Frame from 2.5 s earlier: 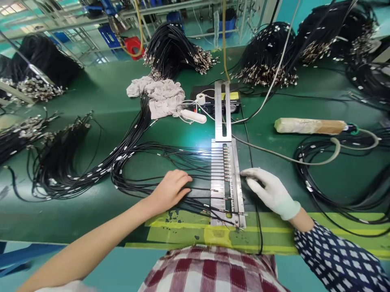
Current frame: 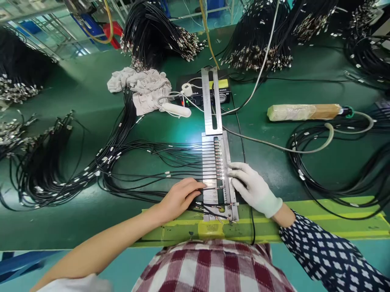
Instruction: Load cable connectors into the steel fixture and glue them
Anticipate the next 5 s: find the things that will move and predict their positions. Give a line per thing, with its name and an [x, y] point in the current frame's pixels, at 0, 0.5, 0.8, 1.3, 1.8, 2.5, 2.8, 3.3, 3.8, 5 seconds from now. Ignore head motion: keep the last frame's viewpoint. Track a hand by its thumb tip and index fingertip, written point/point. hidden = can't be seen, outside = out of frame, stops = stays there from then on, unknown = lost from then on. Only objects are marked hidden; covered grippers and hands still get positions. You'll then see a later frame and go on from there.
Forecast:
black cable with metal connector: [201, 187] [203, 182] [204, 180] [202, 180] [200, 180] [200, 180] [200, 180] [200, 180] hidden hidden
black cable with metal connector: [198, 203] [198, 203] [198, 203] [198, 203] [193, 198] [195, 201] [203, 187] [204, 184] [205, 183] [199, 186]
black cable with metal connector: hidden hidden hidden hidden [197, 205] [197, 205] [197, 205] [197, 205] [197, 205] [203, 193]
left hand: [193, 191]/[199, 188] [190, 185]/[203, 182] [193, 184]/[205, 181] [190, 192]/[200, 186] [182, 197]/[186, 197] [189, 196]/[191, 197] [196, 188]/[201, 186] [192, 189]/[204, 186] [192, 186]/[203, 186] [200, 194]/[201, 195]
right hand: [228, 178]/[221, 175] [228, 177]/[221, 175] [228, 177]/[222, 175] [228, 177]/[223, 175] [228, 191]/[219, 186] [236, 181]/[227, 179] [235, 178]/[227, 177] stops

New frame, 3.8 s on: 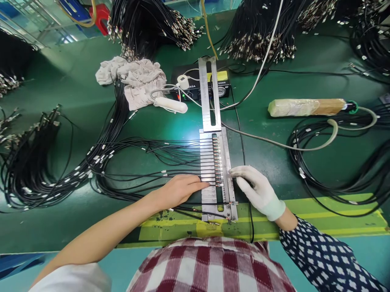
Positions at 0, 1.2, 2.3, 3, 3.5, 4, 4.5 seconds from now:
black cable with metal connector: [197, 204] [202, 192] [201, 187] [195, 188] [195, 188] hidden hidden
black cable with metal connector: [195, 209] [195, 209] [195, 209] [195, 207] [185, 212] [192, 187] [204, 192]
left hand: [190, 186]/[202, 185] [198, 194]/[200, 196] [187, 195]/[202, 189] [186, 210]/[188, 212] [180, 211]/[179, 213] [178, 191]/[181, 191] [197, 197]/[206, 195]
right hand: [233, 179]/[225, 178] [233, 179]/[227, 177] [235, 187]/[229, 186] stops

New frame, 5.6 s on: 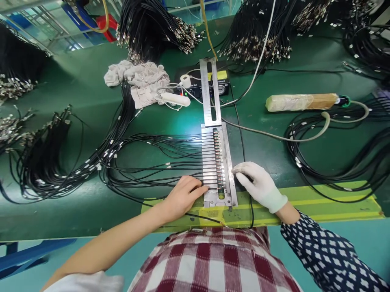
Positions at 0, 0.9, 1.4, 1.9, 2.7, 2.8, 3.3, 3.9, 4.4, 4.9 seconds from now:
glue syringe with green adapter: [340, 101] [340, 101] [340, 101] [340, 101] [340, 101] [340, 101] [340, 101] [359, 85] [261, 134] [305, 131]
taped cardboard sleeve: [302, 102] [302, 102] [302, 102] [302, 102] [302, 102] [302, 102] [302, 102] [308, 92] [228, 175] [236, 182]
black cable with metal connector: [195, 216] [195, 216] [197, 215] [200, 193] [204, 192] [203, 192] [204, 192] [204, 192] hidden hidden
left hand: [193, 190]/[202, 188] [190, 191]/[202, 187] [191, 212]/[193, 213] [190, 195]/[195, 193] [191, 198]/[202, 192] [189, 198]/[202, 192] [191, 198]/[204, 193] [188, 188]/[199, 184] [229, 211]/[235, 167] [224, 194]/[244, 191]
right hand: [232, 173]/[228, 175] [232, 173]/[228, 175] [232, 174]/[228, 175] [232, 173]/[228, 175] [232, 173]/[227, 175] [232, 173]/[228, 174] [272, 114]/[268, 108] [306, 77]/[308, 68] [291, 154]/[259, 130] [359, 120]/[304, 115]

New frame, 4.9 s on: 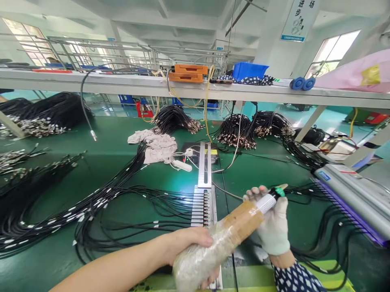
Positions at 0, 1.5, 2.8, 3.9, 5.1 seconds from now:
glue syringe with green adapter: [267, 201] [242, 193] [245, 214] [245, 213] [248, 217]
taped cardboard sleeve: [218, 245] [242, 175] stops
left hand: [207, 245]/[224, 253] [187, 195]/[193, 194] stops
right hand: [279, 197]/[255, 189] [212, 186]/[212, 186] [209, 194]/[208, 190] [209, 194]/[208, 190] [209, 196]/[209, 193]

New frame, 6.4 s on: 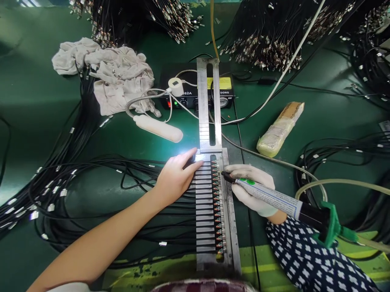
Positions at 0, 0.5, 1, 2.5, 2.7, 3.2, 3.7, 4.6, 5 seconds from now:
glue syringe with green adapter: [280, 201] [280, 199] [282, 200] [281, 213] [282, 211] [282, 211] [281, 209] [280, 214] [287, 219]
right hand: [226, 183]/[226, 179] [226, 181]/[226, 178] [227, 182]/[227, 180] [226, 191]/[226, 187] [225, 190]/[226, 185] [226, 190]/[227, 187] [226, 189]/[226, 185] [225, 193]/[225, 186] [229, 193]/[230, 186]

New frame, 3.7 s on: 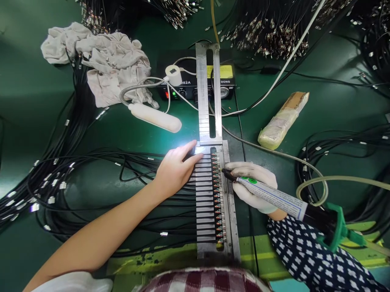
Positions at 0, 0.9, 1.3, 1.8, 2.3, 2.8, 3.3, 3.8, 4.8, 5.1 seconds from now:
glue syringe with green adapter: [283, 200] [281, 204] [289, 209] [285, 208] [286, 209] [286, 208] [287, 209] [288, 215] stops
right hand: [226, 181]/[226, 177] [225, 185]/[226, 178] [230, 185]/[231, 178] [227, 186]/[228, 181] [228, 187]/[228, 183] [227, 187]/[228, 182] [229, 187]/[229, 181] [228, 192]/[229, 187] stops

